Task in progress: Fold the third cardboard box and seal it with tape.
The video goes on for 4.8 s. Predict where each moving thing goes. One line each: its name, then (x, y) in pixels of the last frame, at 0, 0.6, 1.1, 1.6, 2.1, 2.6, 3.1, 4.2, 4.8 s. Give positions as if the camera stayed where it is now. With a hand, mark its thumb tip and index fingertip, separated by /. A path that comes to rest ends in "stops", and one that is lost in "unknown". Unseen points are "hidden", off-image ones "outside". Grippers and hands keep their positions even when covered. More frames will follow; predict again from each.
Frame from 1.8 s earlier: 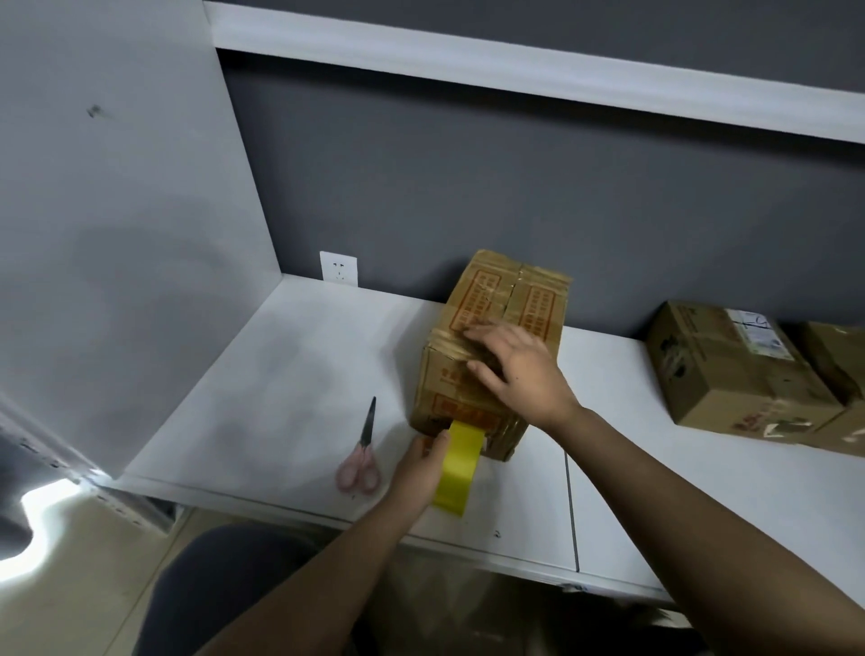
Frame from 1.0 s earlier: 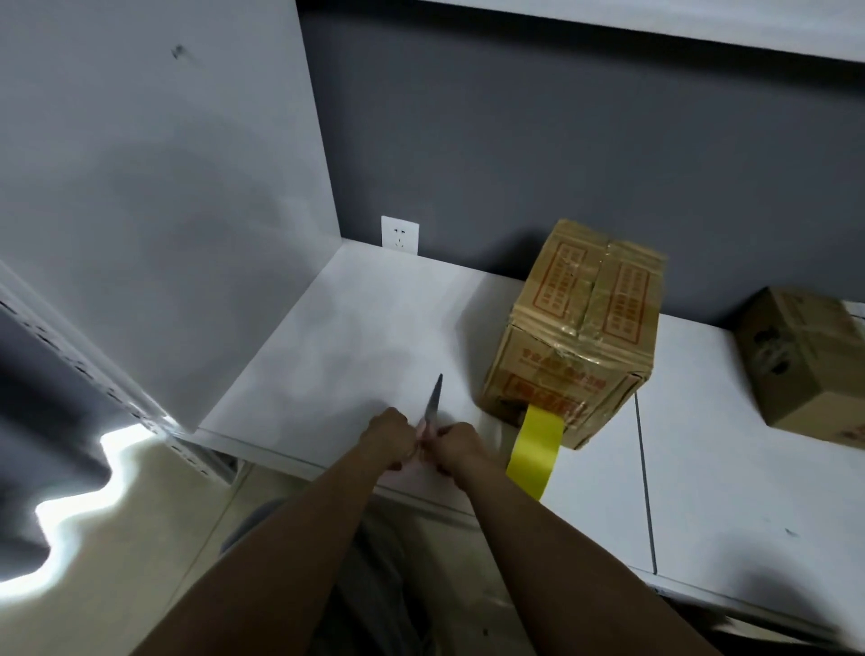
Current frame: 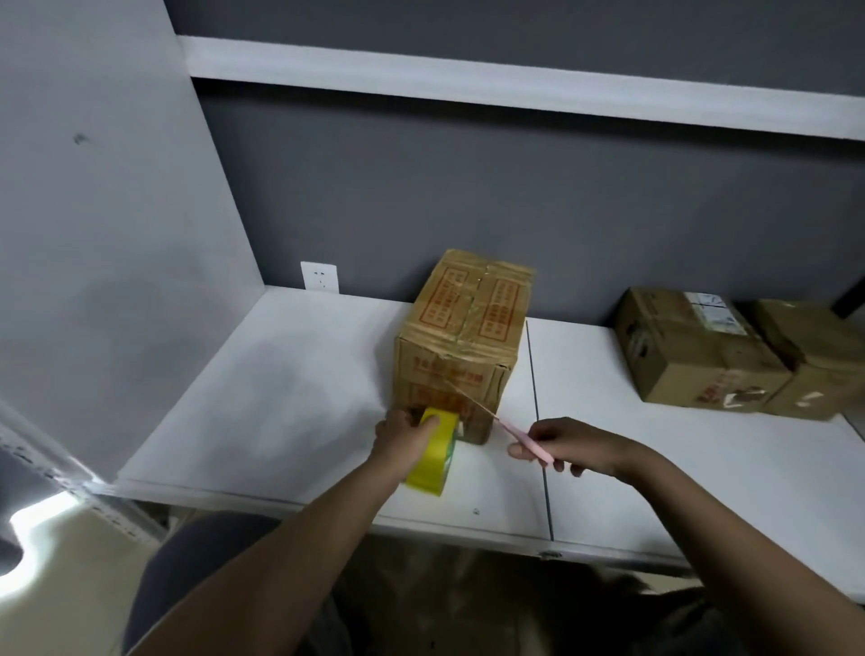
cardboard box with red print: (464, 344) (464, 344) (464, 344) (464, 344) (464, 344) (464, 344) (464, 344) (463, 344) (469, 369)
yellow tape roll: (432, 452) (425, 453) (426, 452) (423, 454) (375, 449) (270, 419) (257, 410) stops
pink-handled scissors: (503, 423) (495, 411) (489, 407) (491, 416) (449, 433) (352, 411) (333, 413) (336, 421) (336, 421)
left hand: (441, 410)/(418, 418) (434, 420)/(420, 423) (432, 419)/(420, 425) (431, 426)/(424, 428) (377, 431)/(375, 426) (275, 417)/(263, 406) (265, 427)/(266, 406) (443, 368)/(446, 335) (452, 355)/(459, 352)
right hand: (504, 448)/(528, 461) (505, 425)/(524, 437) (493, 422)/(516, 431) (497, 431)/(514, 438) (454, 450)/(464, 460) (360, 438)/(370, 451) (329, 425)/(333, 400) (448, 369)/(468, 344) (484, 386)/(482, 364)

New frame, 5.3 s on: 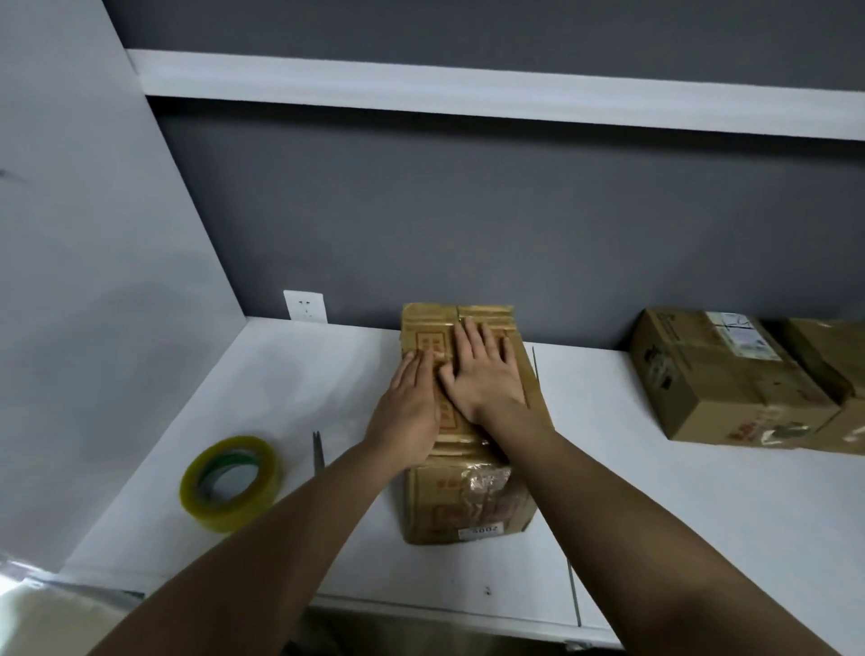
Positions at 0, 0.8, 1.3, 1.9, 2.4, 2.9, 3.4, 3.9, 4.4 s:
cardboard box with red print: (469, 423) (469, 423) (475, 430) (471, 442) (483, 449) (487, 438) stops
yellow tape roll: (231, 483) (231, 483) (231, 483) (231, 483) (231, 483) (232, 476) (307, 437) (416, 449) (373, 480)
left hand: (433, 386)/(424, 343) (453, 388)/(439, 344) (440, 386)/(438, 350) (453, 418)/(436, 377) (280, 440)/(283, 414) (249, 493)/(249, 470) (315, 461)/(314, 450) (426, 456)/(422, 437) (416, 414)/(410, 452)
right hand: (445, 356)/(459, 319) (447, 304)/(466, 312) (478, 501)/(480, 424) (513, 498)/(500, 429) (411, 422)/(415, 425) (297, 481)/(299, 458) (321, 445)/(331, 389) (442, 389)/(437, 397) (481, 335)/(477, 350)

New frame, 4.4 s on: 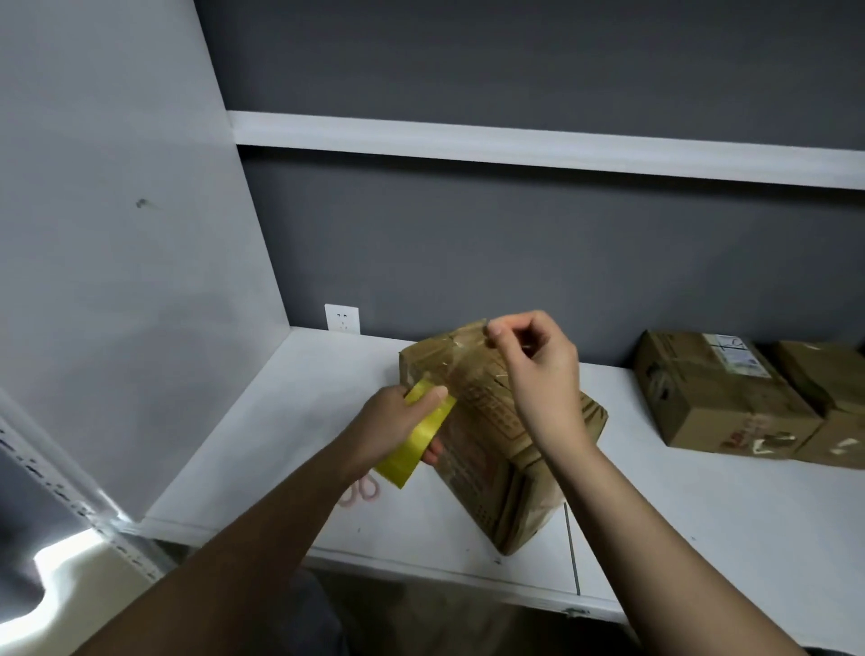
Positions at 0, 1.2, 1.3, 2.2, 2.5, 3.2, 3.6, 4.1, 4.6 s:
yellow tape roll: (412, 433) (406, 433) (403, 431) (399, 454) (403, 457) (403, 463) (413, 466) (417, 466) (416, 448)
left hand: (447, 382)/(441, 413) (442, 367)/(422, 389) (442, 369)/(419, 388) (435, 390)/(412, 414) (444, 397)/(414, 421) (443, 405)/(408, 426) (447, 403)/(417, 429) (438, 413)/(437, 427) (438, 450)/(420, 425)
right hand: (498, 320)/(495, 330) (536, 317)/(543, 322) (537, 315)/(545, 320) (544, 339)/(550, 343) (537, 360)/(537, 370) (487, 386)/(499, 348) (461, 418)/(471, 371) (443, 407)/(461, 370) (440, 400)/(463, 368)

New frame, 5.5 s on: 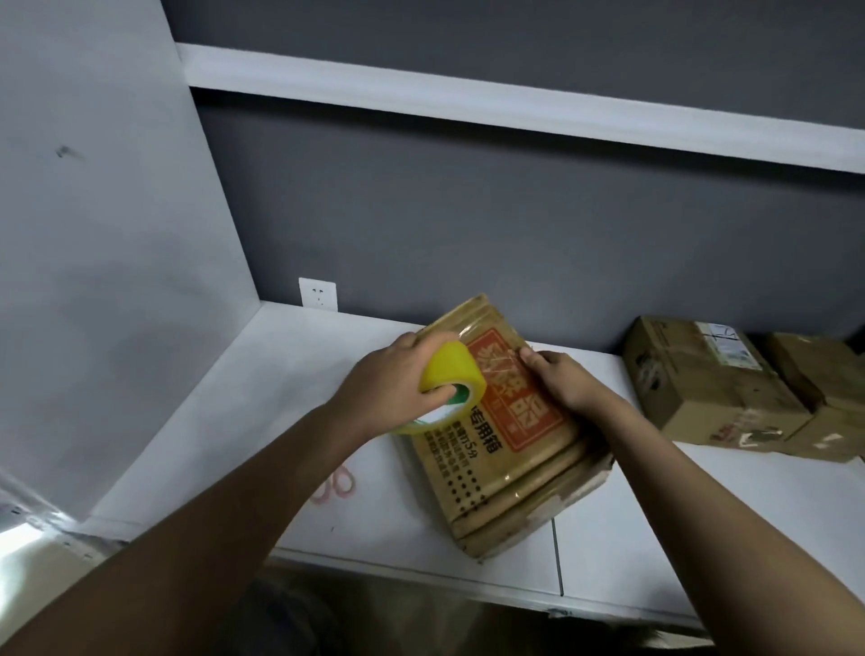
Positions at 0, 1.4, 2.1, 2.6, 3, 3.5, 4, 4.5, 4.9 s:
cardboard box with red print: (503, 427) (530, 434) (520, 431) (520, 431) (522, 427) (515, 436) (568, 453) (566, 445) (566, 445)
yellow tape roll: (441, 387) (423, 409) (385, 426) (398, 462) (408, 460) (447, 392) (552, 364) (567, 376) (452, 405)
left hand: (457, 380)/(456, 325) (470, 392)/(469, 362) (436, 410)/(430, 385) (439, 451)/(436, 412) (442, 454)/(432, 416) (496, 374)/(494, 343) (559, 365)/(534, 322) (595, 353)/(597, 320) (510, 387)/(505, 362)
right hand: (518, 347)/(517, 369) (509, 414)/(524, 362) (465, 431)/(483, 376) (441, 398)/(478, 361) (453, 389)/(485, 353) (516, 352)/(510, 361) (570, 411)/(575, 353) (560, 412)/(590, 361) (552, 416)/(582, 364)

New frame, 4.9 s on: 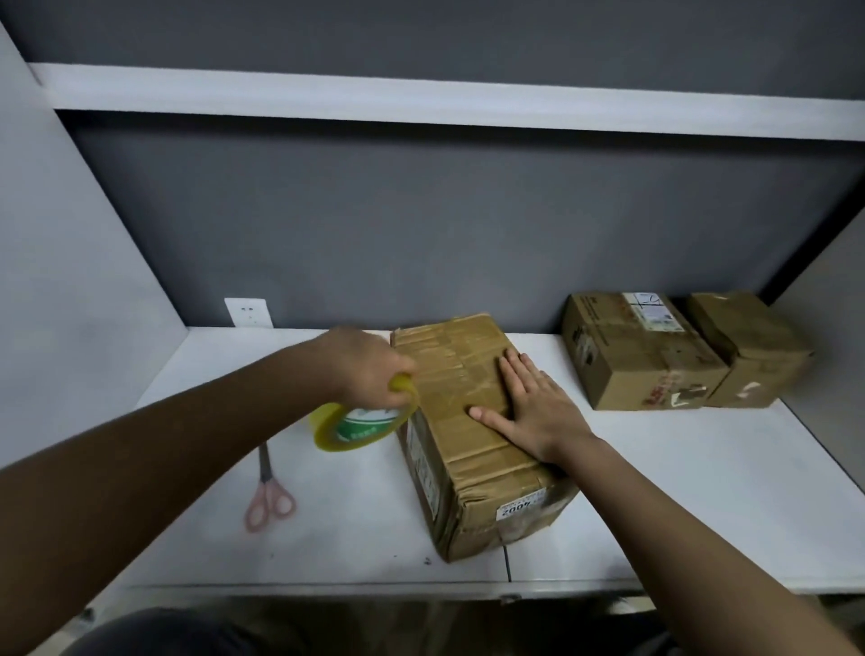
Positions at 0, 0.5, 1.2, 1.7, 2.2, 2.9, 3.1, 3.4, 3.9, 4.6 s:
cardboard box with red print: (480, 436) (480, 436) (480, 436) (480, 436) (485, 432) (485, 428) (503, 432) (511, 445) (500, 440) (500, 440)
yellow tape roll: (365, 413) (373, 443) (371, 433) (362, 444) (373, 473) (428, 384) (473, 374) (524, 373) (417, 386) (400, 398)
left hand: (419, 386)/(418, 361) (406, 418)/(409, 388) (377, 432)/(363, 388) (371, 441)/(377, 409) (393, 455)/(400, 425) (446, 367)/(448, 321) (486, 365)/(475, 309) (531, 373)/(527, 314) (477, 373)/(476, 356) (459, 384)/(450, 341)
right hand: (472, 407)/(501, 351) (417, 438)/(427, 374) (404, 398)/(453, 353) (409, 399)/(461, 349) (405, 399)/(463, 347) (487, 347)/(482, 363) (529, 364)/(526, 336) (533, 414)/(546, 367) (516, 418)/(535, 363) (447, 432)/(467, 370)

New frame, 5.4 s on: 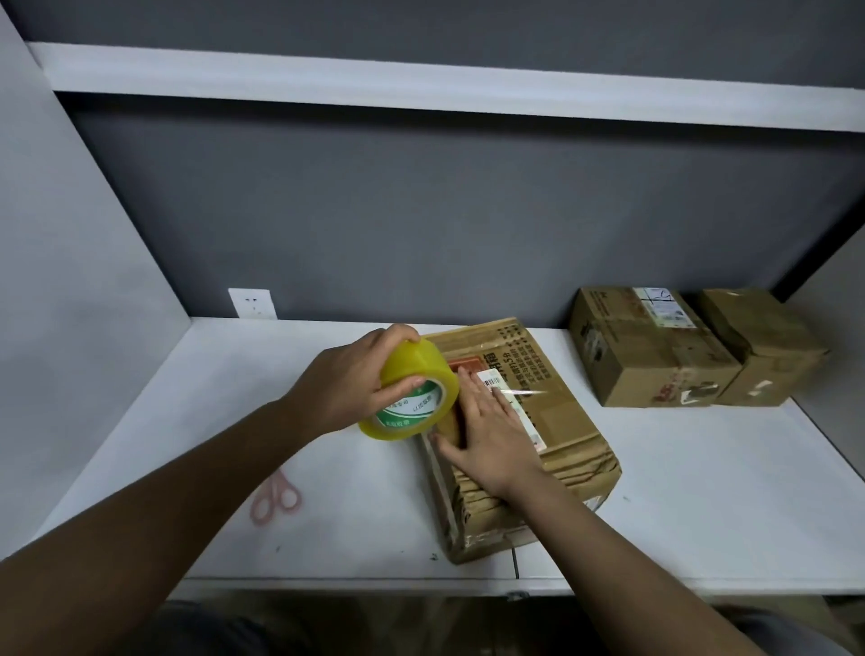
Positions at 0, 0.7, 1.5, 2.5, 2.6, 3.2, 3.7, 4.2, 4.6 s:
cardboard box with red print: (511, 436) (511, 436) (511, 436) (503, 428) (507, 424) (533, 436) (541, 445) (527, 437) (527, 437)
yellow tape roll: (409, 390) (412, 398) (371, 437) (376, 478) (377, 467) (471, 372) (519, 367) (414, 435) (423, 441)
left hand: (424, 378)/(416, 333) (445, 374)/(433, 339) (407, 413)/(405, 380) (412, 456)/(412, 419) (414, 449)/(411, 413) (492, 362)/(499, 302) (531, 359)/(533, 316) (455, 419)/(456, 392) (456, 424)/(459, 391)
right hand: (433, 430)/(455, 365) (432, 430)/(467, 366) (433, 430)/(469, 370) (429, 387)/(475, 353) (442, 373)/(482, 349) (551, 365)/(556, 341) (532, 418)/(546, 354) (531, 415)/(541, 354) (493, 424)/(490, 372)

